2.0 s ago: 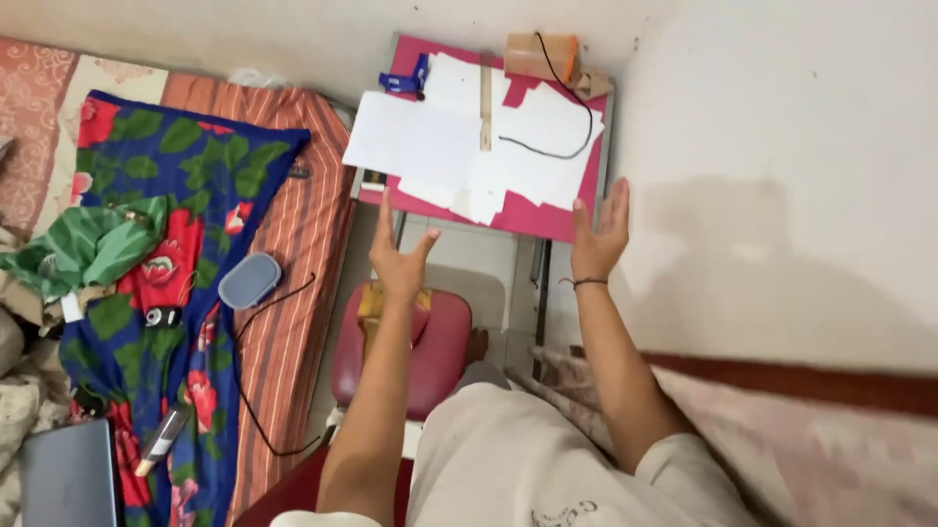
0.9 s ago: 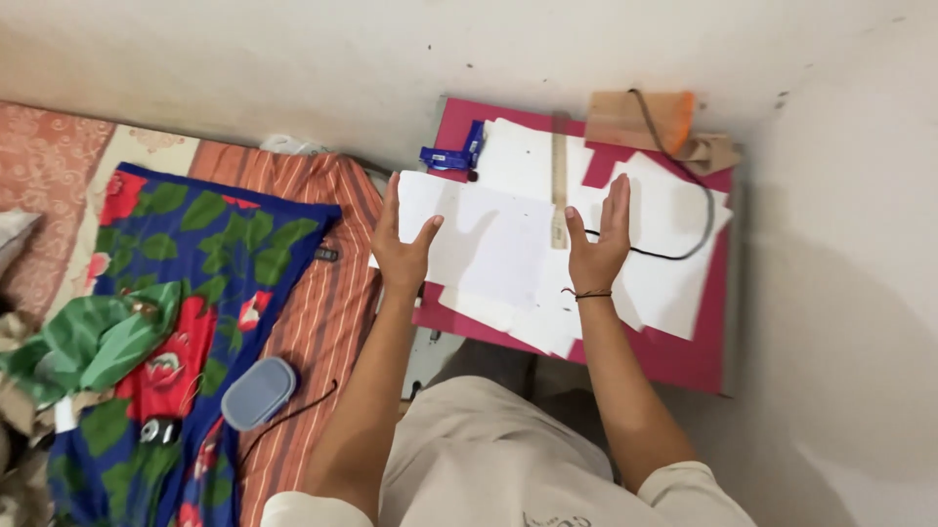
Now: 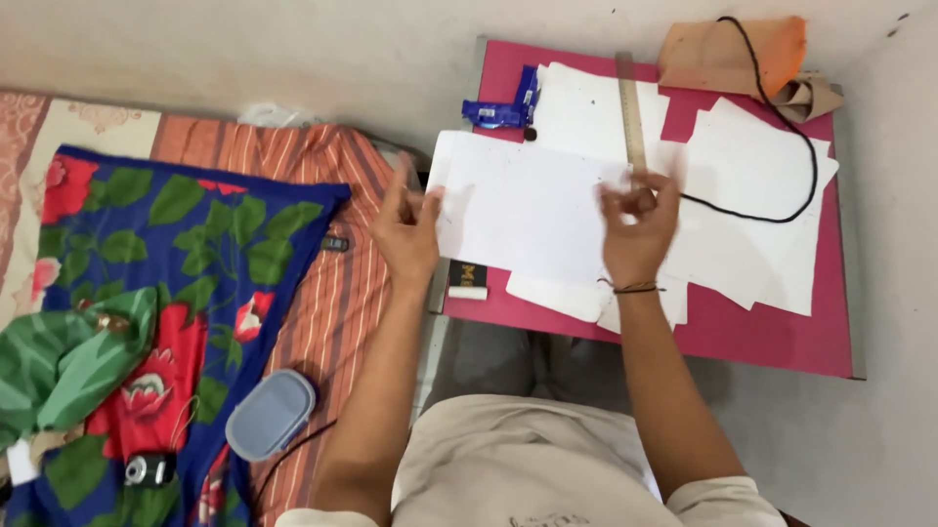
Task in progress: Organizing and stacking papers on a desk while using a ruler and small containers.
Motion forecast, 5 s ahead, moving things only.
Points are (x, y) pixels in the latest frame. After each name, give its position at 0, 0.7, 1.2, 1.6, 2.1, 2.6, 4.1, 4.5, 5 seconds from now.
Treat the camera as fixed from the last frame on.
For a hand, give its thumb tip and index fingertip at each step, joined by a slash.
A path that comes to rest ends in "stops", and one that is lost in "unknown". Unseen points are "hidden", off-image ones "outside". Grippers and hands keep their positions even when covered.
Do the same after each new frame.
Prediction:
bluish-white paper sheet: (528, 209) (513, 208) (548, 168) (638, 82) (591, 201) (602, 214) stops
blank white paper sheet: (740, 198) (740, 198) (740, 198) (740, 198) (740, 198) (740, 198) (747, 199) (901, 165) (722, 96)
left hand: (436, 190)/(401, 161) (425, 218)/(418, 207) (488, 134)/(505, 129) (481, 96)/(508, 116) (507, 163)/(503, 190) (555, 208)/(558, 180) (765, 197)/(765, 173) (756, 198)/(746, 176) (629, 100)/(637, 123)
right hand: (601, 187)/(635, 166) (585, 193)/(615, 148) (624, 87)/(621, 50) (773, 38)/(760, 50) (636, 263)/(627, 260) (630, 227)/(649, 204) (835, 165)/(834, 165) outside (770, 197)/(764, 206)

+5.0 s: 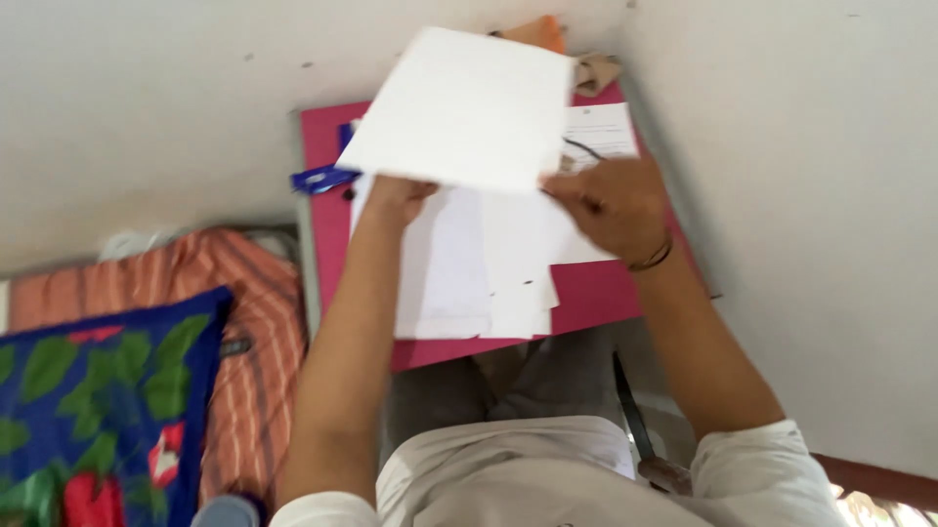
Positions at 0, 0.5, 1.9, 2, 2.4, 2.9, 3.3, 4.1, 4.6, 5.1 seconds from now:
blank white paper sheet: (469, 111) (444, 240) (413, 245) (413, 245) (413, 245) (413, 245) (413, 245) (413, 245) hidden hidden
handwritten paper sheet: (594, 161) (594, 161) (594, 161) (594, 161) (583, 172) (657, 67) (483, 120) (450, 249) (439, 243) (411, 255)
left hand: (432, 128)/(450, 145) (343, 255)/(344, 238) (542, 205)/(519, 171) (540, 206)/(519, 172) (548, 216)/(532, 187) (560, 202)/(544, 168) (431, 162)/(398, 122) (389, 252)/(380, 215) (423, 287)/(407, 243) (414, 280)/(394, 238)
right hand: (547, 180)/(547, 189) (466, 311)/(457, 312) (616, 115)/(626, 98) (615, 113)/(627, 99) (618, 114)/(616, 117) outside/(732, 15) (485, 187)/(487, 182) (480, 153)/(479, 146) (487, 152)/(490, 152) (481, 137)/(478, 127)

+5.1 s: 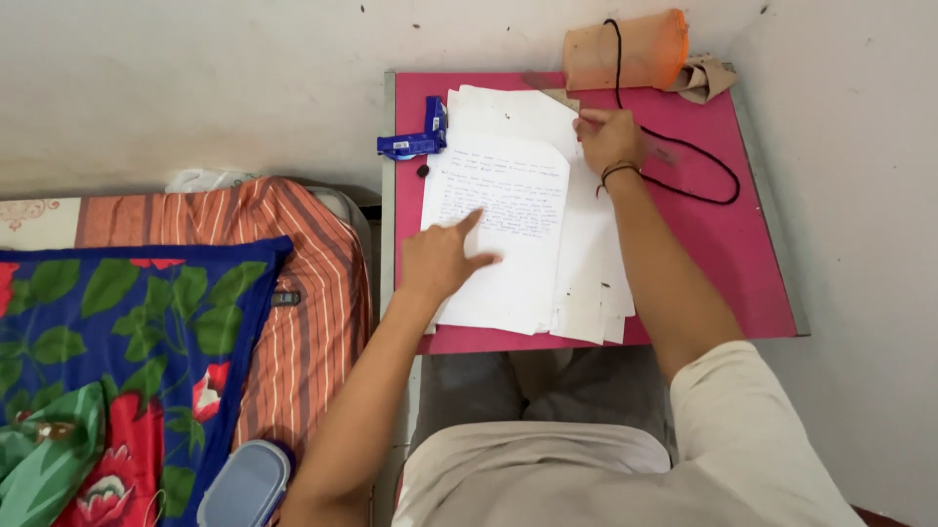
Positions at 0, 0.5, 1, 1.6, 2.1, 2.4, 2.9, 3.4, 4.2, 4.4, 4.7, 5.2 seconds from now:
white paper sheet with small mark: (510, 114) (510, 114) (509, 112) (505, 58) (492, 227) (499, 233) (497, 237) (497, 237) (497, 237) hidden hidden hidden
blank white paper sheet: hidden hidden hidden (514, 114) (514, 114) (514, 114) (514, 114) (506, 113) (506, 156) (509, 226) (497, 235) (497, 235)
left hand: (497, 260)/(481, 214) (515, 206)/(509, 170) (512, 207)/(507, 172) (453, 149)/(455, 131) (455, 232)/(455, 199) (494, 258)/(493, 218) (499, 259)/(497, 215) (501, 259)/(496, 219) (453, 218)/(426, 185) (494, 232)/(485, 192) (537, 194)/(528, 162) (566, 167)/(554, 137)
right hand: (579, 125)/(577, 114) (555, 103)/(566, 95) (562, 94)/(555, 89) (579, 107)/(601, 131) (521, 293)/(513, 296) (545, 309)/(533, 306) (560, 123)/(583, 100) (555, 111)/(556, 123) (523, 232)/(570, 249) (516, 291)/(523, 288) (557, 240)/(569, 227) (666, 75)/(681, 65)

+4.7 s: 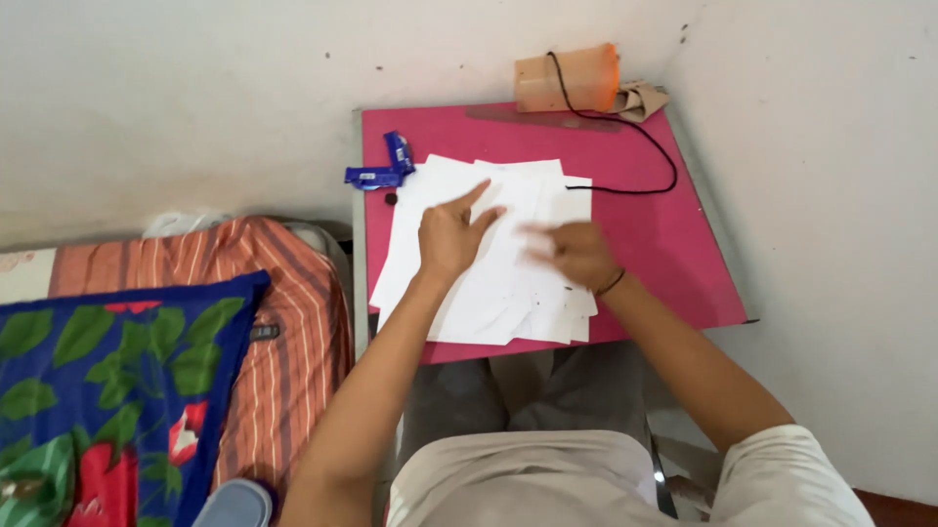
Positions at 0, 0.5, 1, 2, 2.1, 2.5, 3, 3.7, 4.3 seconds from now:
translucent orange container: (561, 81) (561, 81) (562, 77) (322, 230) (299, 276) (263, 336) (295, 399) (246, 382) (231, 382)
orange lid: (610, 78) (610, 78) (609, 71) (330, 190) (299, 238) (264, 302) (272, 363) (223, 351) (204, 348)
left hand: (497, 213)/(486, 185) (522, 188)/(509, 162) (491, 195)/(477, 169) (360, 264)/(287, 209) (340, 299)/(269, 253) (306, 354)/(232, 321) (300, 418)/(284, 379) (285, 373)/(231, 361) (264, 377)/(200, 358)
right hand: (520, 255)/(531, 242) (606, 103)/(618, 93) (607, 89)/(615, 83) (372, 226)/(359, 205) (339, 270)/(322, 252) (300, 331)/(277, 303) (325, 353)/(302, 354) (247, 389)/(245, 378) (226, 372)/(223, 366)

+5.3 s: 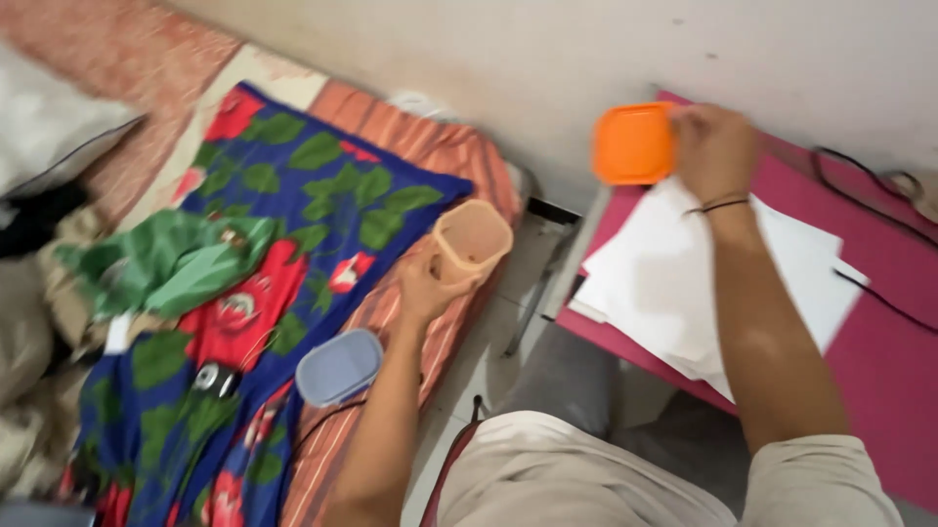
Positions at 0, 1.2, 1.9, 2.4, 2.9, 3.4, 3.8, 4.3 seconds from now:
translucent orange container: (469, 246) (526, 187) (536, 177) (525, 186) (564, 164) (546, 173) (522, 185) (545, 185)
orange lid: (635, 143) (750, 215) stops
blue snack wrapper: hidden (630, 154) (584, 141) (527, 179) (569, 174) (547, 182) (549, 189) (551, 197)
blue snack wrapper: (672, 141) (672, 141) (672, 141) (672, 141) (666, 142) (601, 135) (530, 183) (556, 193)
left hand: (478, 283)/(450, 239) (528, 228)/(490, 167) (537, 211)/(502, 166) (532, 226)/(496, 181) (575, 200)/(535, 146) (551, 209)/(512, 160) (534, 224)/(496, 175) (554, 221)/(515, 171)
right hand: (678, 111)/(673, 118) (623, 168)/(636, 147) (609, 148)/(606, 141) (536, 173)/(539, 152) (653, 148)/(674, 146) (619, 146)/(617, 136) (537, 192)/(537, 176) (562, 173)/(561, 154)

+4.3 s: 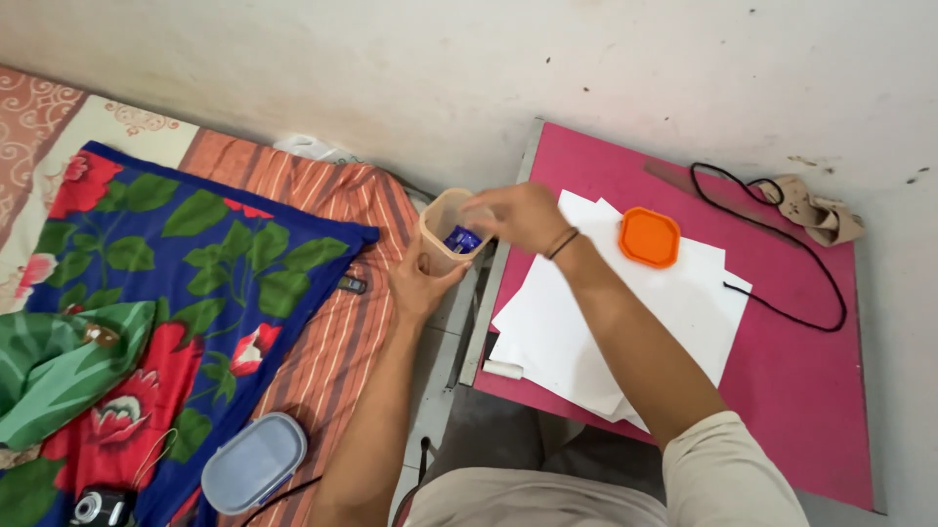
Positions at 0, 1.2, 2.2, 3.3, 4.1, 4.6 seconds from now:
translucent orange container: (451, 233) (450, 210) (568, 211) (577, 218) stops
blue snack wrapper: (460, 243) (454, 220) (562, 221) hidden hidden hidden
blue snack wrapper: (466, 236) (461, 215) (573, 218) hidden hidden hidden
black cord: (803, 244) (803, 244) (800, 247) (798, 314) (503, 339) (380, 381)
left hand: (468, 266)/(419, 221) (462, 247)/(427, 213) (552, 252)/(523, 184) (727, 320)/(748, 291) (417, 352)/(411, 340) (223, 378)/(208, 374)
right hand: (465, 223)/(460, 203) (569, 205)/(575, 176) (749, 217)/(754, 215) (750, 311)/(753, 300) (433, 371)/(421, 348) (270, 396)/(256, 388)

